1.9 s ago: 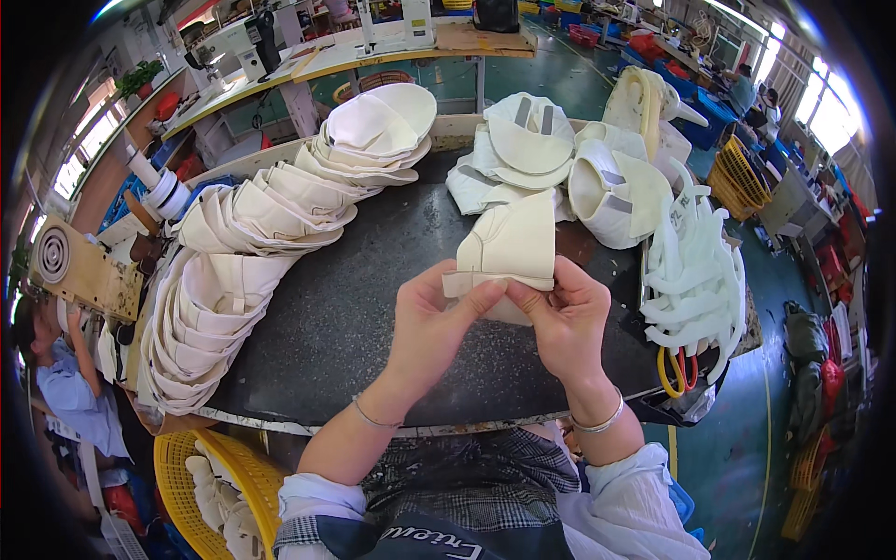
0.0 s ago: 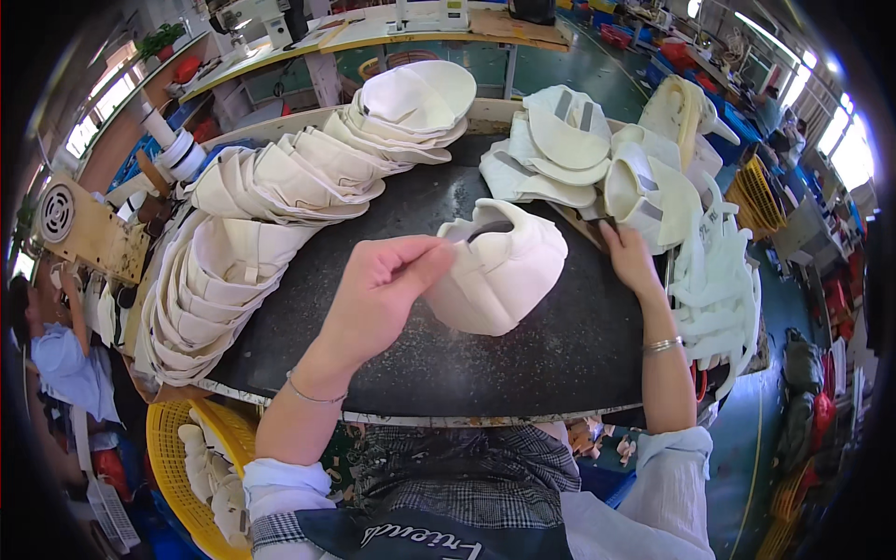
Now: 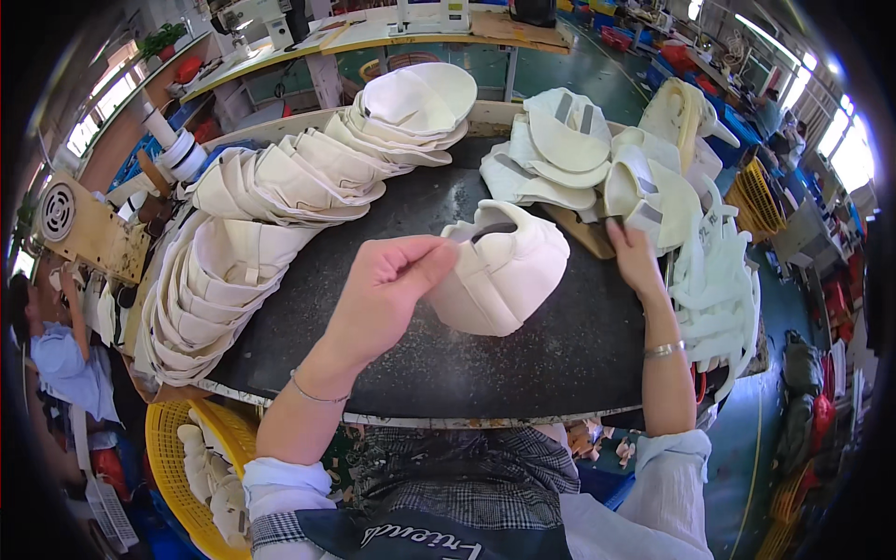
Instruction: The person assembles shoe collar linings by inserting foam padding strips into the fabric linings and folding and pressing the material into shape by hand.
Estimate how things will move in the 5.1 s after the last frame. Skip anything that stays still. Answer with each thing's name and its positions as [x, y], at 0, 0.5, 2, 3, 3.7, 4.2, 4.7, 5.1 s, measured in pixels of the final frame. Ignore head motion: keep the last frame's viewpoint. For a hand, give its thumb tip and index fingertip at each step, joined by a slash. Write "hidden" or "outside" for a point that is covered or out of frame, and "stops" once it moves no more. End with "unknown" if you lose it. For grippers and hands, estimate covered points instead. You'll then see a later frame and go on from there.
cream fabric shoe upper: [500, 269] [508, 288] [425, 109] stops
cream shoe upper with gray strips: [567, 130] [567, 130] [567, 130] [556, 156] [428, 254] [428, 254] [443, 254] [466, 258]
dark brown template: [599, 239] [509, 274] [579, 270] stops
white foam padding strip: hidden hidden hidden hidden [733, 340] [799, 303] [593, 319] [543, 362]
left hand: [459, 262]/[468, 256] [501, 262]/[520, 256] [388, 97]/[393, 67] [429, 42]/[446, 35] [663, 365]/[697, 336] [658, 360]/[689, 328] [365, 273]/[386, 255] [452, 285]/[468, 284]
right hand: [611, 226]/[613, 223] [516, 302]/[517, 280] [592, 236]/[599, 199] [558, 218]/[548, 195] [742, 314]/[753, 311] [797, 313]/[791, 305] [605, 332]/[594, 319] [563, 367]/[549, 353]

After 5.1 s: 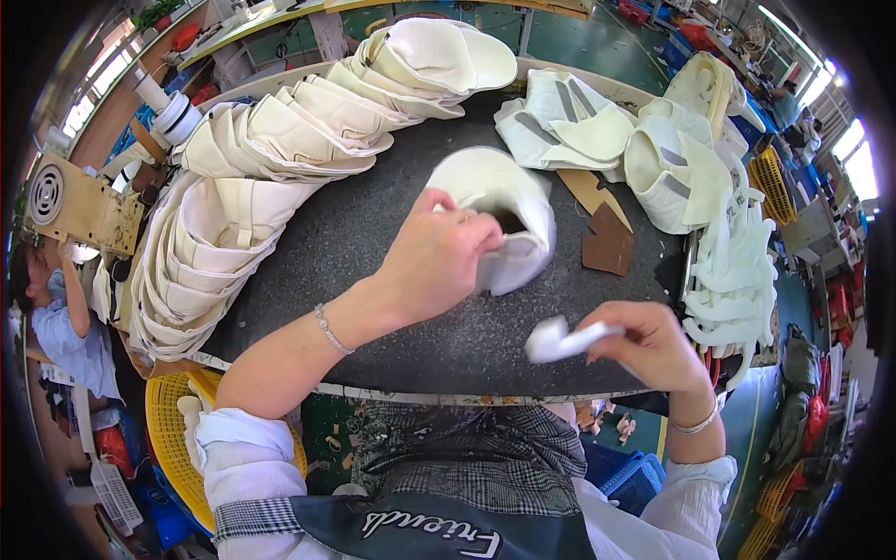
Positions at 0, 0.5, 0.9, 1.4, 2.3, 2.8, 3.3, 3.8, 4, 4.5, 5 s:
cream shoe upper with gray strips: [493, 217] [484, 235] [486, 239] [474, 271] [484, 269] [492, 267] [542, 428] [482, 340] [496, 359] [530, 399] [637, 214]
white foam padding strip: [571, 339] [494, 358] [490, 310] [495, 357] hidden hidden hidden hidden hidden hidden hidden
left hand: [478, 246]/[496, 247] [442, 360]/[449, 347] [439, 310]/[465, 268] [436, 346]/[474, 342] [510, 368]/[512, 329] [499, 327]/[514, 292] [518, 403]/[504, 363] [435, 310]/[441, 274] [457, 303]/[455, 286] [408, 365]/[486, 339] [534, 211]/[505, 111]
right hand: [593, 346]/[579, 330] [531, 368]/[532, 342] [528, 322]/[532, 288] [540, 344]/[536, 326] [545, 340]/[531, 302] [540, 360]/[540, 346] [562, 351]/[569, 340] [524, 327]/[534, 251] [532, 313]/[534, 295] [612, 350]/[571, 384] [638, 270]/[634, 246]

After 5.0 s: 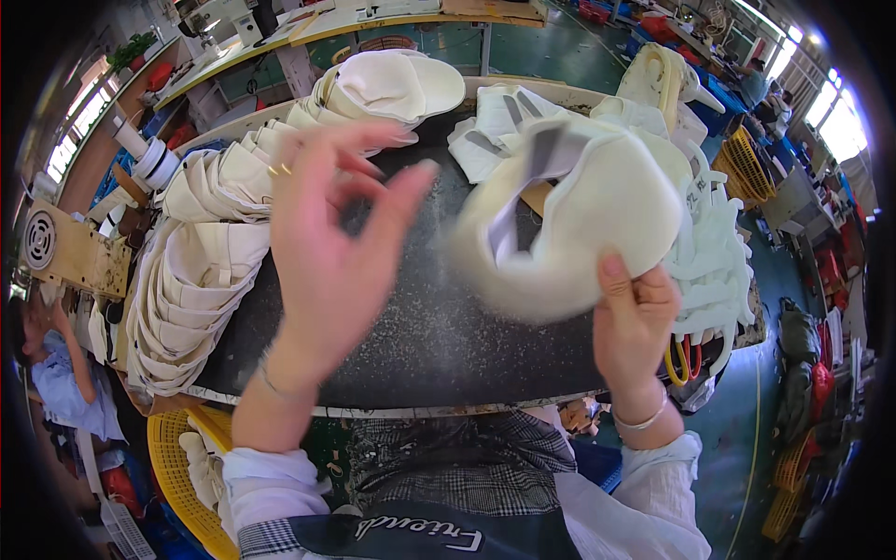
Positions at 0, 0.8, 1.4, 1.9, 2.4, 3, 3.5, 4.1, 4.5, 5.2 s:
cream shoe upper with gray strips: [571, 217] [497, 321] [517, 249] [491, 283] [494, 284] [509, 301] [509, 301] [515, 292] [526, 311] [551, 262]
left hand: [454, 233]/[419, 142] [489, 222]/[504, 234] [427, 233]/[454, 184] [495, 218]/[472, 215] [482, 218]/[478, 223] [496, 247]/[493, 250] [506, 235]/[500, 232] [495, 221]/[492, 220] [540, 244]/[543, 234] [517, 318]/[509, 263]
right hand: [578, 272]/[572, 249] [597, 287]/[538, 266] [591, 290]/[556, 266] [533, 299]/[512, 247] [515, 339]/[493, 265] [527, 352]/[499, 285] [510, 362]/[500, 283] [522, 364]/[524, 293] [536, 366]/[521, 303] [534, 329]/[539, 260]

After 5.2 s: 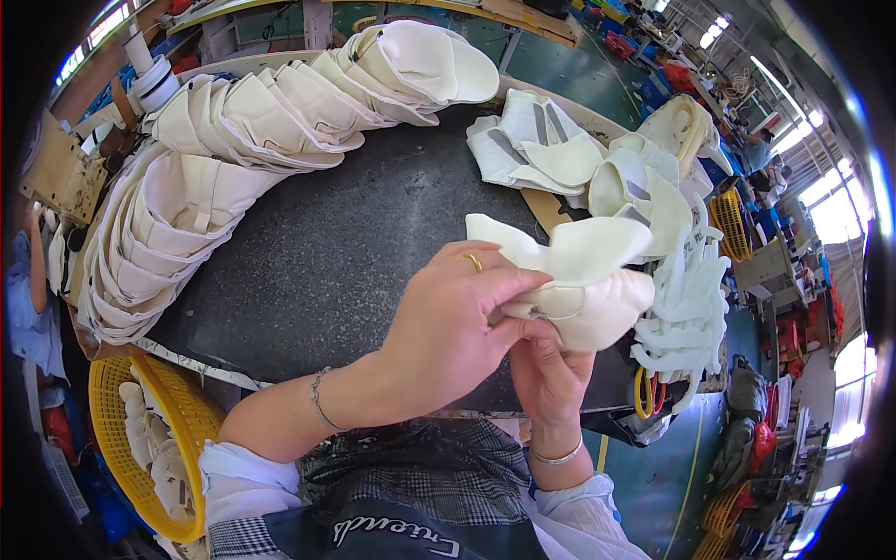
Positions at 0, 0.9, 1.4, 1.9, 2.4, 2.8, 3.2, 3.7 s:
cream shoe upper with gray strips: [571, 280] [546, 280] [539, 277] [544, 270] [547, 271] [556, 265] [565, 262] [571, 265]
left hand: [528, 329]/[534, 272] [495, 340]/[506, 308] [463, 371]/[483, 345] [503, 240]/[495, 247] [502, 323]/[523, 302] [517, 311]/[520, 280] [524, 345]/[531, 312] [525, 339]/[533, 301]
right hand: [540, 342]/[554, 275] [614, 320]/[579, 274] [608, 280]/[567, 248] [561, 308]/[545, 266] [587, 290]/[560, 256] [594, 284]/[567, 252] [619, 279]/[595, 249] [600, 282]/[594, 249]

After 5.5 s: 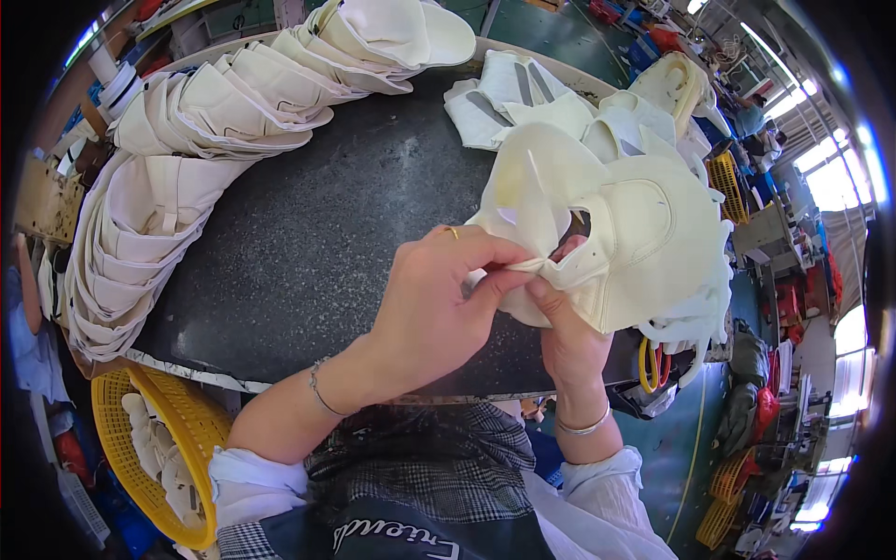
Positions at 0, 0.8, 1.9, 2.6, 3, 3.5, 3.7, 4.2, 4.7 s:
cream shoe upper with gray strips: [588, 231] [414, 293] [391, 284] [396, 284] [421, 213] [458, 210] [513, 189] [513, 298] [472, 286]
left hand: [510, 278]/[520, 257] [358, 313]/[395, 248] [394, 274]/[390, 263] [376, 406]/[417, 351] [372, 349]/[394, 306] [464, 256]/[462, 228] [494, 268]/[485, 167] [476, 282]/[463, 278] [452, 189]/[421, 171]
right hand: [533, 285]/[565, 234] [462, 349]/[463, 287] [440, 268]/[414, 256] [434, 408]/[418, 303] [487, 298]/[483, 253] [488, 288]/[482, 228] [494, 293]/[488, 250] [561, 318]/[528, 245] [541, 280]/[501, 237]

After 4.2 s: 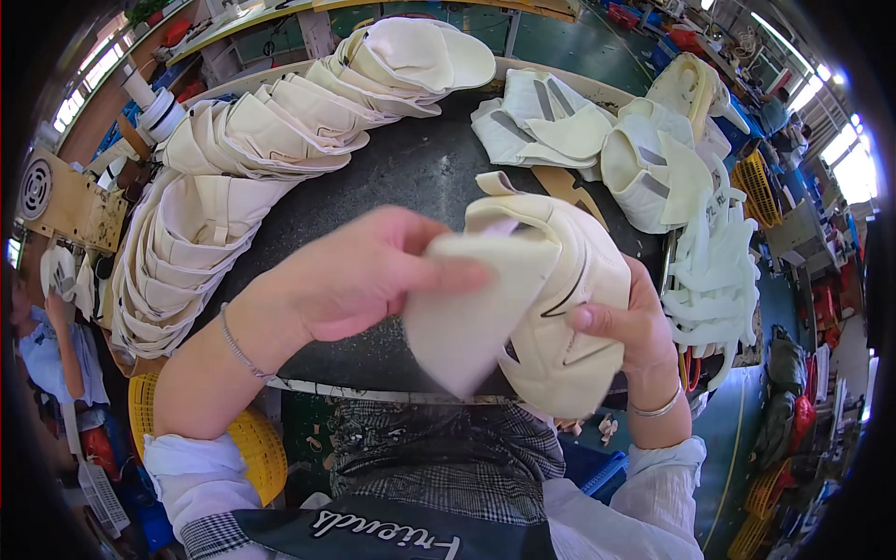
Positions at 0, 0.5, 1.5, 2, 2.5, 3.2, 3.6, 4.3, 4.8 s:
cream shoe upper with gray strips: [529, 297] [495, 288] [514, 235] [495, 257] [427, 250] [408, 257] [414, 254] [493, 230] [488, 225]
left hand: [492, 281]/[484, 280] [473, 203]/[444, 188] [508, 286]/[510, 251] [505, 286]/[523, 252] [428, 287]/[443, 274] [399, 302]/[418, 287] [412, 298]/[415, 285] [399, 277]/[420, 239] [438, 262]/[438, 229]
right hand: [573, 313]/[544, 250] [557, 281]/[522, 245] [548, 264]/[540, 210] [542, 260]/[517, 229] [515, 279]/[540, 237] [471, 295]/[455, 283] [461, 296]/[457, 290] [467, 289]/[451, 235] [464, 255]/[455, 224]

